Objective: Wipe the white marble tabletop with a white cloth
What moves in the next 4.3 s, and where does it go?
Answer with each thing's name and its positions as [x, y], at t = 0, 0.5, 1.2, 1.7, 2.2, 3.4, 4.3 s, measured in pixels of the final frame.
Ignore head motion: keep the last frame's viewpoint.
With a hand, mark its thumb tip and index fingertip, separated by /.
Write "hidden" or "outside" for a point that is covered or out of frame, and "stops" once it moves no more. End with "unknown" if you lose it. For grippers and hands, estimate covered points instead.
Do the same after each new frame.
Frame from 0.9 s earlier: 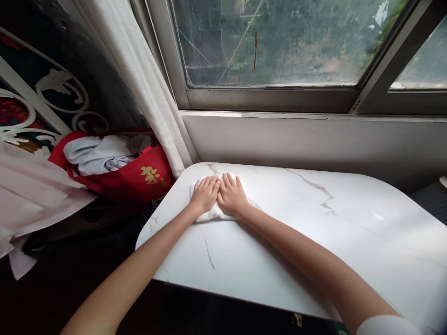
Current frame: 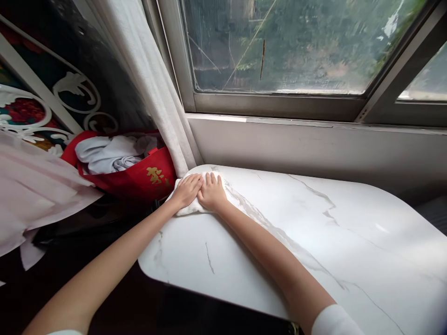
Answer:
white wiping cloth: [198, 195] [182, 260] [208, 186] [216, 189] [224, 259] [258, 185] [315, 290]
left hand: [200, 181]/[202, 176] [182, 242]/[191, 222] [208, 172]/[212, 172] [217, 175]/[220, 173] [226, 243]/[223, 219] [258, 174]/[258, 170] [308, 271]/[300, 235]
right hand: [198, 190]/[201, 176] [174, 263]/[183, 226] [207, 181]/[210, 170] [217, 184]/[218, 173] [224, 254]/[219, 223] [261, 178]/[258, 170] [311, 275]/[312, 241]

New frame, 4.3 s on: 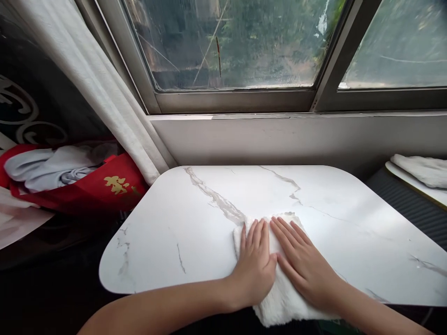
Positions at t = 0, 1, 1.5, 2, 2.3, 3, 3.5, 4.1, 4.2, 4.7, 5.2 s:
white wiping cloth: [278, 267] [269, 181] [298, 229] [344, 270] [316, 203] [313, 180] [367, 217] [392, 268] [379, 257] [310, 187] [292, 178]
left hand: [273, 251]/[267, 220] [269, 168]/[268, 165] [303, 213]/[293, 198] [357, 253]/[340, 225] [320, 186]/[311, 180] [314, 168]/[309, 165] [381, 203]/[360, 192] [412, 252]/[386, 229] [393, 238]/[374, 219] [311, 173]/[308, 170] [295, 166]/[291, 164]
right hand: [276, 254]/[272, 223] [272, 174]/[272, 166] [299, 222]/[293, 200] [343, 254]/[336, 226] [315, 189]/[309, 180] [314, 170]/[307, 165] [371, 207]/[358, 193] [396, 254]/[380, 226] [381, 241]/[367, 218] [310, 176]/[306, 169] [295, 169]/[290, 164]

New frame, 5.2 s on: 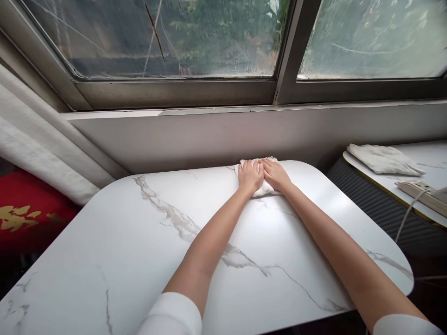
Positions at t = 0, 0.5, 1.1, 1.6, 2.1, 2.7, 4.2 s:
white wiping cloth: [260, 178] [267, 219] [254, 277] [225, 201] [219, 180] [212, 238] [173, 192]
left hand: [261, 165]/[258, 163] [269, 203]/[264, 191] [258, 260]/[252, 230] [222, 187]/[223, 178] [215, 171]/[217, 164] [207, 219]/[212, 205] [171, 178]/[175, 173]
right hand: [262, 168]/[258, 162] [269, 207]/[264, 192] [255, 261]/[249, 229] [229, 188]/[228, 177] [223, 173]/[222, 166] [214, 230]/[216, 205] [172, 185]/[176, 174]

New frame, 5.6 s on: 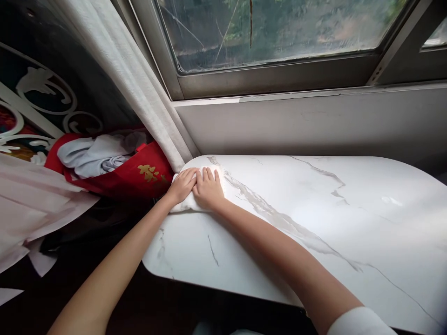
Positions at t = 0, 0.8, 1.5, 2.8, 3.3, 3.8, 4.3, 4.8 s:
white wiping cloth: [195, 190] [207, 170] [202, 247] [247, 180] [276, 251] [310, 240] [283, 175] [312, 169]
left hand: [195, 176]/[200, 171] [207, 158]/[211, 156] [202, 228]/[207, 209] [249, 165]/[250, 162] [284, 233]/[272, 209] [323, 222]/[303, 198] [290, 160]/[283, 157] [318, 154]/[307, 152]
right hand: [194, 184]/[198, 171] [205, 166]/[210, 156] [199, 246]/[199, 216] [249, 177]/[248, 164] [279, 248]/[269, 218] [309, 227]/[300, 203] [287, 166]/[283, 157] [313, 161]/[308, 152]

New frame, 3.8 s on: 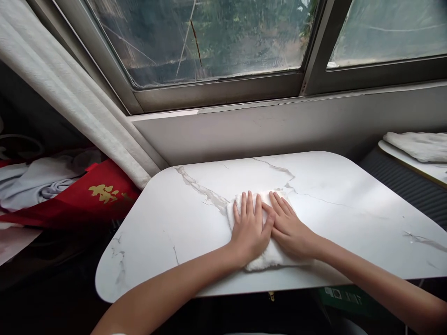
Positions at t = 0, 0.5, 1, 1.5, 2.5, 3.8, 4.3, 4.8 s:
white wiping cloth: [265, 231] [247, 176] [270, 168] [281, 184] [358, 245] [344, 177] [395, 234] [360, 241]
left hand: [272, 212]/[259, 194] [248, 162]/[245, 159] [271, 154]/[265, 153] [286, 169]/[276, 164] [392, 240]/[359, 206] [361, 165]/[337, 159] [437, 233]/[384, 201] [386, 234]/[353, 206]
right hand: [264, 219]/[257, 199] [248, 167]/[245, 160] [270, 160]/[266, 153] [283, 176]/[279, 165] [362, 234]/[351, 206] [342, 171]/[335, 160] [395, 230]/[385, 202] [360, 232]/[351, 205]

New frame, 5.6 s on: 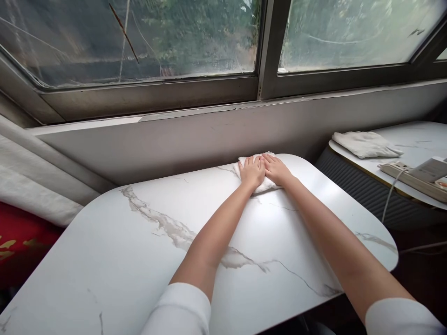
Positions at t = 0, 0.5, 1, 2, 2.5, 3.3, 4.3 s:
white wiping cloth: [261, 173] [242, 178] [257, 232] [213, 199] [206, 181] [192, 279] [167, 200]
left hand: [262, 160]/[259, 158] [241, 163]/[240, 161] [263, 215]/[255, 197] [211, 184]/[213, 176] [204, 169]/[206, 164] [188, 257]/[195, 231] [161, 189]/[168, 179]
right hand: [261, 167]/[259, 158] [242, 170]/[241, 161] [259, 222]/[253, 197] [215, 191]/[213, 177] [207, 173]/[206, 165] [198, 280]/[190, 240] [165, 192]/[169, 178]

